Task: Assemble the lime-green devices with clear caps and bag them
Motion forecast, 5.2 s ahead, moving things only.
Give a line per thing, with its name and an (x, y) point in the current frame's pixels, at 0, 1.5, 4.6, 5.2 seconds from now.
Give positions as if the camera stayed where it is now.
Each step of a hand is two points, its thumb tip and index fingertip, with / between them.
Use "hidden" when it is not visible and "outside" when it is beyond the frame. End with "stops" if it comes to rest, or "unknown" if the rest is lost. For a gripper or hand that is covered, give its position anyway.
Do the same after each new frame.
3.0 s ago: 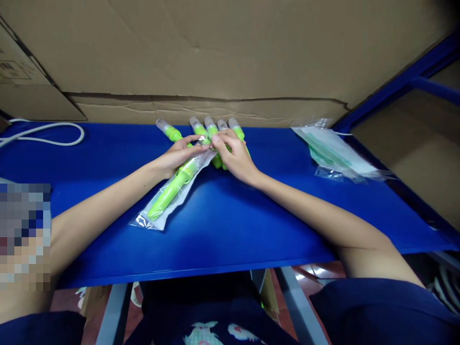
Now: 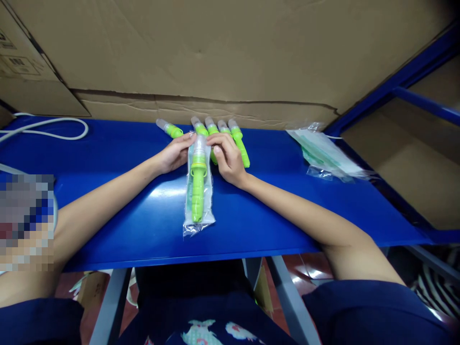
lime-green device in clear bag: (198, 180) (202, 185) (251, 148) (251, 148)
left hand: (203, 134)/(198, 140) (203, 139)/(204, 149) (193, 118)/(198, 150) (194, 129)/(205, 134)
right hand: (215, 148)/(204, 147) (207, 139)/(212, 152) (268, 126)/(261, 123) (203, 156)/(192, 155)

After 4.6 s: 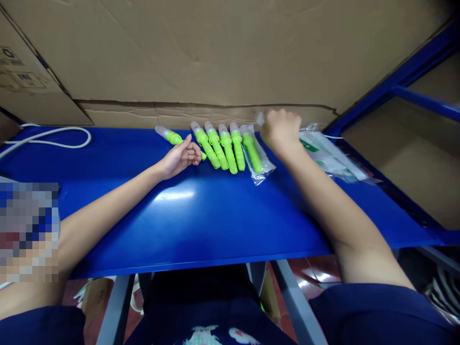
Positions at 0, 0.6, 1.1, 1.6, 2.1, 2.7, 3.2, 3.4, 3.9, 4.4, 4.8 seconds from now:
lime-green device with clear cap: (175, 139) (175, 139) (175, 139) (175, 139) (203, 158) (209, 141) (231, 129) (240, 137) (257, 150) (281, 150) (280, 148)
clear bag with white-green card: hidden (192, 129) (197, 132) (197, 137) (197, 137) (187, 140) (185, 135) (185, 135) (188, 144) (188, 143) (187, 136)
left hand: (193, 124)/(198, 155) (194, 134)/(205, 139) (199, 139)/(198, 143) (200, 144)/(200, 150) (200, 143)/(200, 148) (186, 133)/(197, 138) (195, 139)/(194, 138) (197, 140)/(195, 139) (194, 142)/(198, 140) (194, 145)/(197, 140) (199, 151)/(199, 142)
right hand: (268, 128)/(260, 126) (203, 161)/(193, 160) (203, 165)/(196, 156) (203, 163)/(200, 162) (202, 165)/(203, 157) (214, 143)/(212, 140) (250, 101)/(248, 116) (261, 95)/(255, 120) (254, 111)/(253, 126) (269, 115)/(270, 130) (263, 128)/(264, 132)

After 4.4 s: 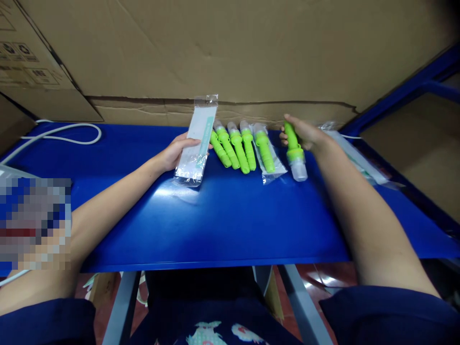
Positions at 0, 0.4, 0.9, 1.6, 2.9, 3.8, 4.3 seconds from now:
lime-green device with clear cap: (294, 149) (293, 147) (246, 136) (283, 148) (236, 144) (233, 147) (231, 146)
clear bag with white-green card: (197, 141) (196, 133) (196, 137) (182, 127) (160, 120) (162, 121) (166, 124)
left hand: (203, 142)/(206, 137) (208, 149)/(207, 140) (198, 135)/(208, 134) (202, 136)/(192, 130) (185, 124)/(176, 123) (198, 135)/(191, 130) (200, 132)/(196, 130)
right hand: (282, 112)/(282, 128) (275, 126)/(275, 130) (238, 141)/(232, 126) (301, 150)/(291, 140) (257, 158)/(253, 141) (252, 163)/(246, 146) (243, 160)/(242, 145)

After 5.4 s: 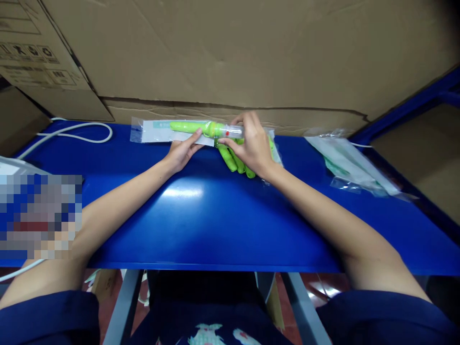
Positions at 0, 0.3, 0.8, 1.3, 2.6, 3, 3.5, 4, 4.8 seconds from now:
lime-green device with clear cap: (205, 128) (205, 128) (198, 132) (197, 132) (189, 128) (188, 132) (196, 136) (200, 134) (204, 134)
clear bag with white-green card: (181, 132) (178, 132) (184, 130) (187, 132) (186, 130) (188, 136) (193, 139) (197, 135) (201, 137)
left hand: (201, 129)/(201, 129) (200, 128)/(200, 125) (211, 135)/(211, 136) (213, 138)/(215, 138) (213, 142)/(216, 141) (203, 137)/(208, 138) (210, 151)/(214, 152) (214, 155)/(215, 150) (208, 163)/(221, 148)
right hand: (218, 139)/(228, 124) (227, 137)/(230, 126) (222, 144)/(225, 130) (215, 147)/(226, 131) (217, 151)/(215, 145) (227, 143)/(220, 124) (218, 165)/(216, 158) (208, 163)/(221, 156) (209, 160)/(210, 149)

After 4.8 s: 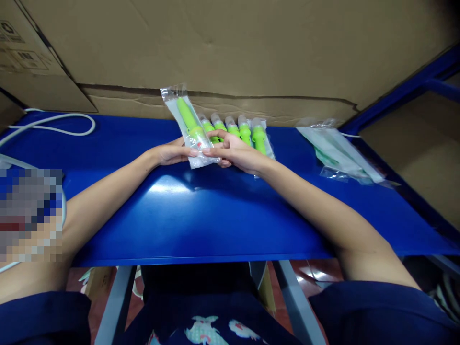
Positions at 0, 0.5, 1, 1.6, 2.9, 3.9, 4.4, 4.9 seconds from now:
lime-green device with clear cap: (193, 125) (192, 128) (192, 128) (198, 131) (278, 144) (323, 103) (374, 151) (288, 160)
clear bag with white-green card: (190, 127) (190, 129) (190, 130) (196, 135) (280, 145) (330, 101) (373, 152) (289, 162)
left hand: (197, 155)/(211, 139) (199, 157)/(210, 142) (199, 156)/(212, 137) (194, 151)/(206, 152) (201, 131)/(215, 146) (202, 136)/(215, 147) stops
right hand: (198, 151)/(200, 140) (202, 142)/(197, 140) (205, 141)/(197, 137) (203, 149)/(194, 142) (273, 125)/(275, 128) (311, 112)/(327, 88) (348, 145)/(382, 96) (263, 134)/(272, 130)

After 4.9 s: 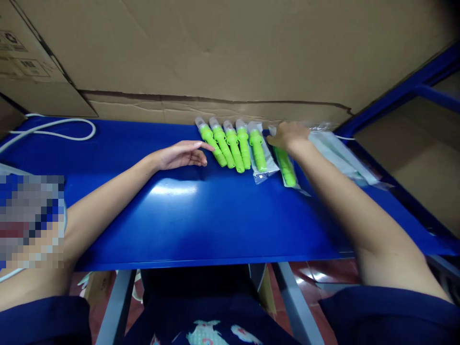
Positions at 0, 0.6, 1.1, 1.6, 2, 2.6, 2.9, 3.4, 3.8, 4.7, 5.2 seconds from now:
lime-green device in clear bag: (259, 150) (259, 150) (255, 151) (227, 151) (232, 151) (241, 155) stops
lime-green device with clear cap: (285, 163) (278, 155) (267, 148) (235, 138) (243, 144) (251, 147) (251, 147) (251, 147) (251, 147) (251, 147) hidden
clear bag with white-green card: (286, 165) (280, 158) (269, 151) (240, 139) (244, 146) (251, 151) (251, 151) (251, 151) (251, 151) (251, 151) hidden
lime-green device with clear cap: (212, 143) (212, 143) (212, 143) (178, 155) (170, 151) (174, 154) (174, 154) (170, 145) (161, 146) (191, 140) (216, 142)
lime-green device with clear cap: (223, 143) (223, 143) (223, 143) (191, 149) (182, 147) (183, 149) (183, 149) (181, 144) stops
lime-green device with clear cap: (234, 147) (234, 147) (234, 147) (203, 147) (193, 152) stops
lime-green device with clear cap: (244, 145) (244, 145) (244, 145) (214, 142) stops
clear bag with white-green card: hidden hidden hidden hidden hidden hidden hidden (315, 142) (260, 150) (210, 162) (217, 166)
left hand: (201, 143)/(213, 151) (201, 143)/(213, 151) (203, 146)/(213, 151) (191, 122)/(191, 126) (198, 148)/(202, 145) (183, 125)/(192, 133) (181, 122)/(190, 133) (174, 131)/(166, 119) (169, 141)/(160, 128) (204, 137)/(197, 117) (205, 141)/(204, 138)
right hand: (260, 138)/(269, 133) (268, 152)/(276, 140) (241, 145)/(247, 130) (213, 145)/(217, 130) (225, 143)/(224, 131) (293, 126)/(303, 119) (310, 149)/(328, 138) (325, 138)/(322, 125) (275, 138)/(259, 134) (212, 140)/(218, 111) (245, 108)/(230, 129)

